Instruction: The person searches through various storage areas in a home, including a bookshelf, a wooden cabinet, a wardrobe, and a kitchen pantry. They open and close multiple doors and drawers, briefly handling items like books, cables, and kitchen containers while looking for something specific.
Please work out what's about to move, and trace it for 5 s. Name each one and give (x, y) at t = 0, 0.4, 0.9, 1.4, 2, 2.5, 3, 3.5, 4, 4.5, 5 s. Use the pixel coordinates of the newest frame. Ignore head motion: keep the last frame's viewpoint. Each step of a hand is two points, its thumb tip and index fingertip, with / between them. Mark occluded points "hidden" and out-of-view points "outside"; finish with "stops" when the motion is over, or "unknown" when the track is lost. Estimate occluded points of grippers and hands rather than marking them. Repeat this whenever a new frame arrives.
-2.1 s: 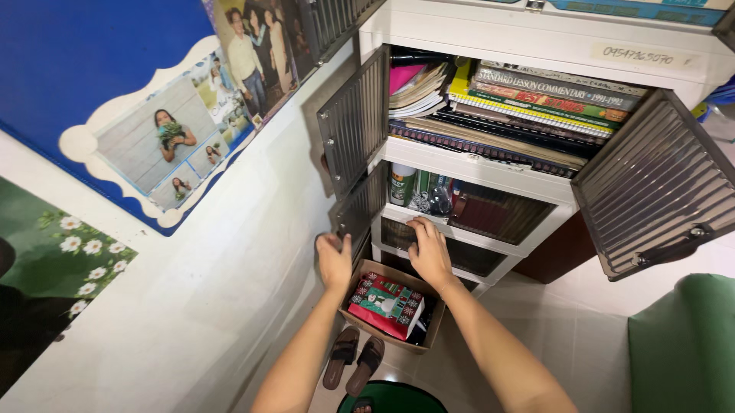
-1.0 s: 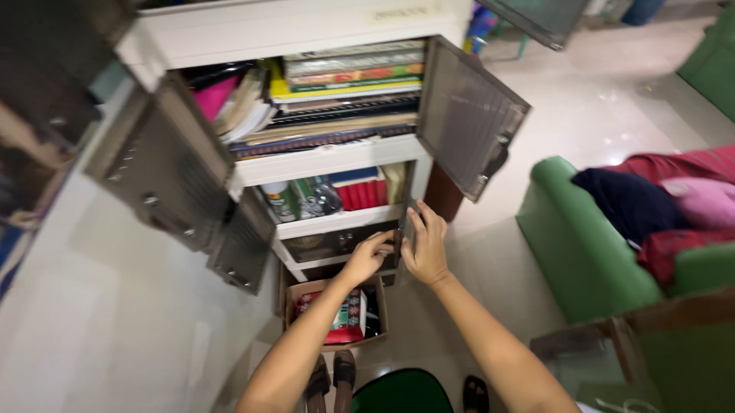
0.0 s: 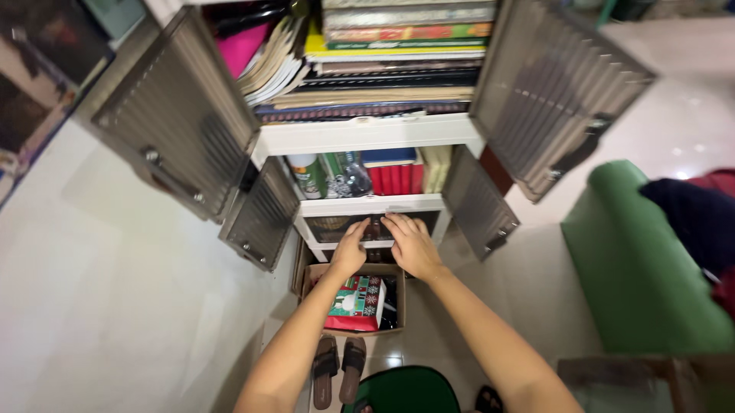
smoky ribbed plastic cabinet door: (331, 228) (337, 229) (336, 235) (302, 259) (298, 257) (298, 257) (298, 257) (298, 257) (298, 257) hidden hidden
smoky ribbed plastic cabinet door: (420, 221) (420, 221) (420, 221) (420, 221) (420, 221) (407, 230) (436, 247) (468, 253) hidden hidden hidden
left hand: (357, 247)/(367, 219) (365, 247)/(364, 229) (371, 255)/(361, 242) (306, 286)/(293, 284) (345, 263)/(346, 256) (375, 245)/(374, 229) (426, 298)/(432, 265) (464, 307)/(476, 272) (635, 277)/(644, 239) outside outside
right hand: (397, 246)/(384, 219) (386, 252)/(371, 231) (385, 259)/(367, 242) (360, 275)/(341, 260) (369, 261)/(353, 246) (383, 250)/(365, 235) (444, 280)/(431, 264) (502, 302)/(493, 280) (709, 244)/(712, 215) outside outside

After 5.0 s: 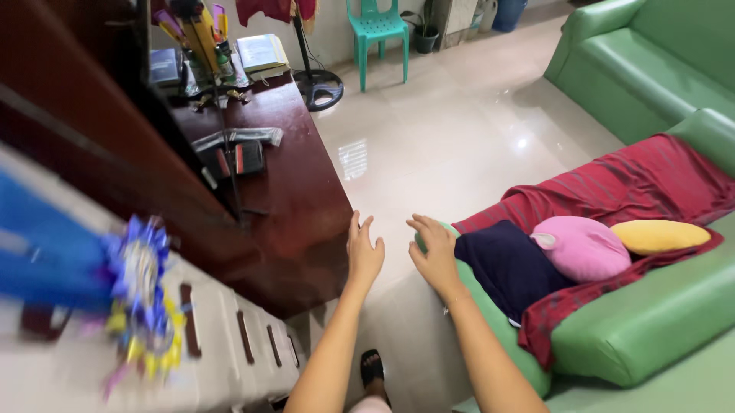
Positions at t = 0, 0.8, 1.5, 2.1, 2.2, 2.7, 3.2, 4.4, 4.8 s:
red-brown wooden cabinet door: hidden hidden hidden hidden (349, 143) (349, 143) (356, 155) (390, 213) (395, 213)
left hand: (379, 237)/(370, 215) (351, 79)/(345, 67) (301, 52)/(291, 43) (314, 61)/(303, 59) (327, 63)/(315, 60) (370, 88)/(356, 87) (385, 107)/(371, 105) (429, 150)/(422, 159) (411, 126)/(400, 132)
right hand: (411, 244)/(409, 221) (372, 47)/(363, 38) (308, 22)/(297, 17) (313, 26)/(306, 27) (321, 29)/(315, 29) (353, 75)/(347, 78) (362, 103)/(349, 105) (424, 111)/(415, 117) (408, 96)/(399, 101)

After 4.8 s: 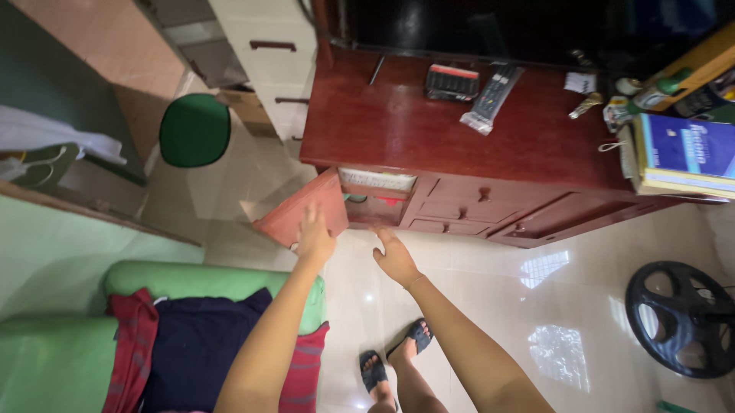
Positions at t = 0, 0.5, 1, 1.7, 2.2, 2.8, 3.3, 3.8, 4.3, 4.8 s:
small dark key: hidden hidden hidden hidden hidden hidden hidden outside outside (598, 232)
left hand: (328, 232)/(318, 203) (427, 232)/(432, 203) (586, 167)/(597, 139) unknown
right hand: (376, 251)/(372, 229) (463, 231)/(464, 212) (622, 165)/(621, 143) unknown

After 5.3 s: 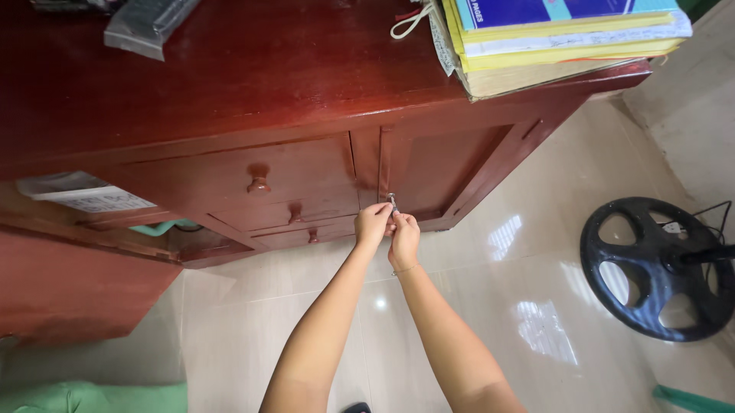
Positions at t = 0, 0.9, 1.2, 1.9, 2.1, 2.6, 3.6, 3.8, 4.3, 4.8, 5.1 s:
red-brown wooden cabinet door with lock: (442, 170) (442, 170) (442, 170) (441, 163) (443, 162) (524, 192) (560, 219) stops
wooden drawer holding black bag: (312, 235) (312, 235) (312, 235) (312, 235) (312, 235) (312, 235) (312, 235) (312, 235) (311, 237) (299, 258) (302, 277)
left hand: (388, 207)/(391, 207) (378, 200)/(382, 203) (368, 206)/(372, 197) (377, 193)/(375, 190) (379, 203)/(378, 190) (466, 296)/(480, 278) (297, 289)/(303, 264) (284, 282)/(286, 259) (278, 282)/(278, 258) (281, 300)/(279, 272) (284, 321)/(285, 315)
right hand: (398, 214)/(396, 217) (396, 197)/(388, 202) (395, 195)/(385, 202) (388, 196)/(393, 206) (385, 201)/(392, 204) (494, 263)/(510, 263) (340, 268)/(339, 254) (300, 262)/(297, 246) (303, 260)/(294, 242) (300, 304)/(292, 288) (302, 337)/(299, 324)

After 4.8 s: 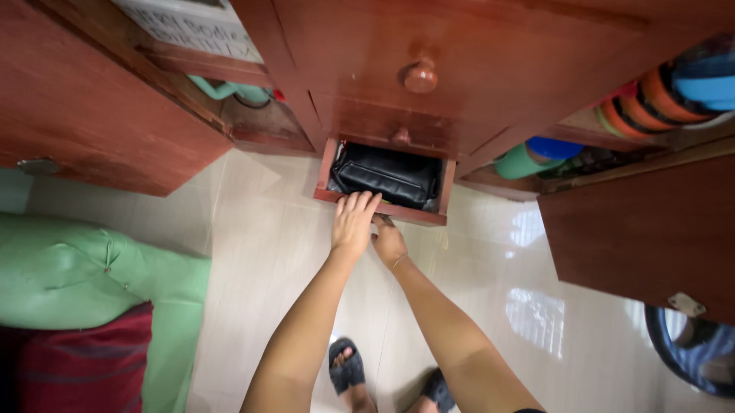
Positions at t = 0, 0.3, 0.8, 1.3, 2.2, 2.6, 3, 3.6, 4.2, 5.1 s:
wooden drawer holding black bag: (385, 184) (381, 206) (372, 219) (371, 223) (364, 272) stops
wooden drawer holding colorful cloths: (396, 128) (396, 128) (396, 128) (396, 128) (386, 124) (391, 133) (388, 147) (393, 137) hidden hidden
wooden drawer holding cables: (420, 67) (420, 67) (420, 67) (420, 67) (420, 67) (420, 67) (420, 67) (420, 67) (420, 67) (431, 77)
left hand: (367, 228)/(376, 195) (360, 252)/(363, 246) (347, 281)/(349, 270) (348, 277)/(351, 271) (356, 171)/(365, 149) (344, 179)/(353, 131) (359, 199)/(355, 151) (359, 216)/(356, 182) (351, 137)/(359, 78) unknown
right hand: (374, 236)/(371, 216) (366, 272)/(365, 257) (353, 298)/(358, 275) (365, 296)/(364, 282) (375, 140)/(382, 121) (371, 185)/(374, 174) (367, 210)/(371, 200) (371, 240)/(371, 228) (447, 102)/(463, 61) (393, 118)/(365, 56)

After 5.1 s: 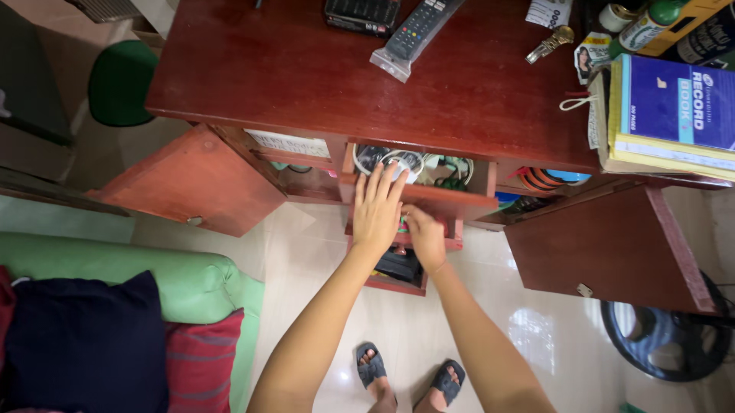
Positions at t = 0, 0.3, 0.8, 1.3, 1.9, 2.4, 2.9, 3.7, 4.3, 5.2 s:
wooden drawer holding cables: (419, 180) (421, 204) (414, 228) (414, 229) (412, 218) (412, 218) (412, 218) (412, 218) hidden hidden
left hand: (400, 205)/(403, 173) (400, 254)/(407, 231) (386, 310)/(397, 293) (394, 326)/(395, 302) (450, 297)/(440, 295) (721, 339)/(721, 323) unknown
right hand: (410, 217)/(405, 208) (410, 266)/(408, 256) (404, 316)/(400, 308) (409, 326)/(403, 316) (471, 302)/(465, 291) outside unknown

